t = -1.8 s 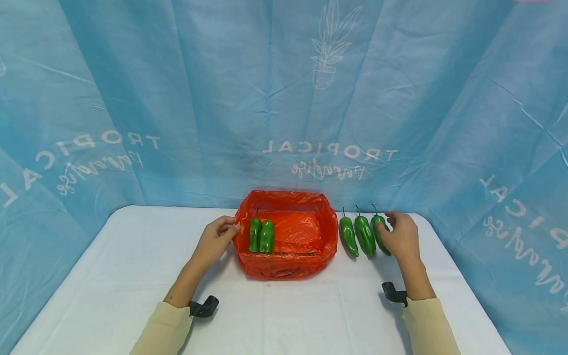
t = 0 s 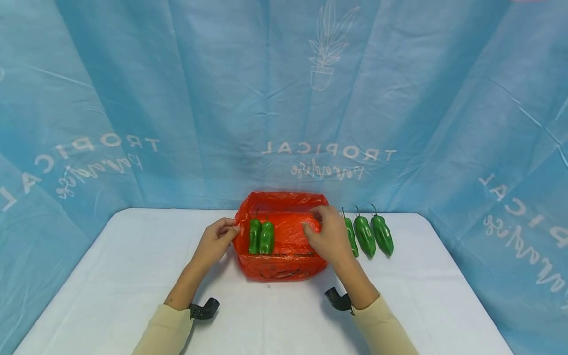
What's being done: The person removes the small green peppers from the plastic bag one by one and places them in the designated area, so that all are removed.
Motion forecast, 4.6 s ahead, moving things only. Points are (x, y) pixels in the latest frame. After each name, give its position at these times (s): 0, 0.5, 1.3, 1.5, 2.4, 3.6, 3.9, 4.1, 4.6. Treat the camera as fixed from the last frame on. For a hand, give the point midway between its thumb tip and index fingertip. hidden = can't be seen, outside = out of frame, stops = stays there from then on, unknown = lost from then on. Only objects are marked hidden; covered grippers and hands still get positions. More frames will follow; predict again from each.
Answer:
green pepper: (266, 240) (266, 240) (266, 240) (267, 237) (270, 235) (273, 229) (276, 225) (278, 223) (286, 222)
right hand: (300, 219) (279, 222) (259, 229) (257, 232) (263, 240) (270, 230) (272, 224) (274, 222) (281, 221)

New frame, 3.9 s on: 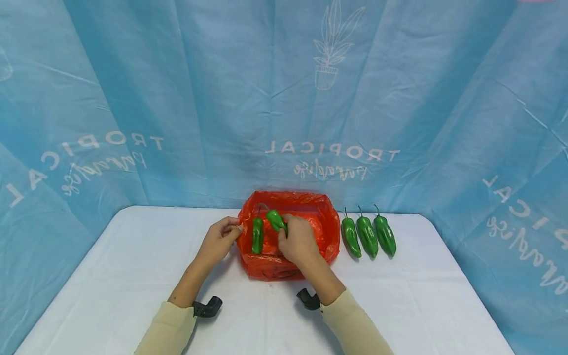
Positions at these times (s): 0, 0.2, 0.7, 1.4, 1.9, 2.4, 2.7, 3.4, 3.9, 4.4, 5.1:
green pepper: (279, 224) (281, 222) (289, 221) (309, 223) (326, 228) (348, 226) (355, 224) (377, 219) (386, 219) (396, 221) (403, 228)
right hand: (275, 223) (277, 221) (284, 221) (306, 225) (326, 232) (347, 228) (355, 225) (376, 221) (385, 221) (394, 225) (402, 232)

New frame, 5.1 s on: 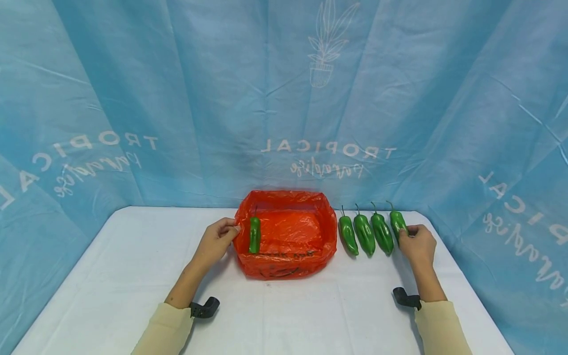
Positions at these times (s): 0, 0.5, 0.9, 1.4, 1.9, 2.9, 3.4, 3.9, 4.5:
right hand: (399, 230) (398, 231) (397, 231) (399, 230) (393, 220) (360, 213) (333, 216) (306, 219) (279, 222)

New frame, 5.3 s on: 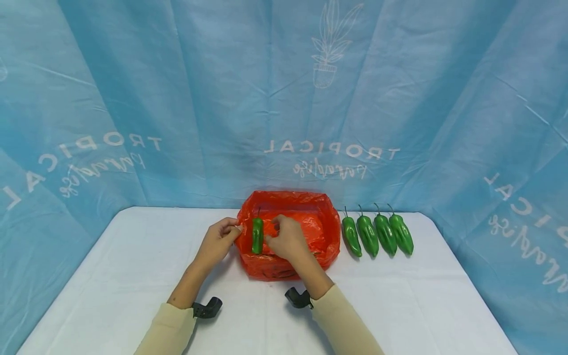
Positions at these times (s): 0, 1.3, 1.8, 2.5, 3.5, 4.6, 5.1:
green pepper: (257, 236) (260, 235) (264, 236) (269, 228) (289, 221) (345, 225) (366, 219)
right hand: (262, 229) (254, 239) (259, 240) (264, 227) (284, 220) (340, 224) (362, 218)

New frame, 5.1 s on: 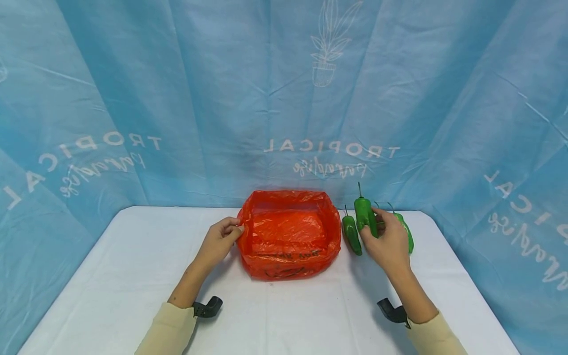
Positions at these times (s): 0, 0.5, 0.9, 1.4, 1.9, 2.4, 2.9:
green pepper: (366, 218) (383, 216) (393, 215) (406, 218) (417, 223) (419, 226) (418, 229)
right hand: (362, 217) (380, 214) (390, 214) (404, 217) (414, 223) (418, 228) (416, 230)

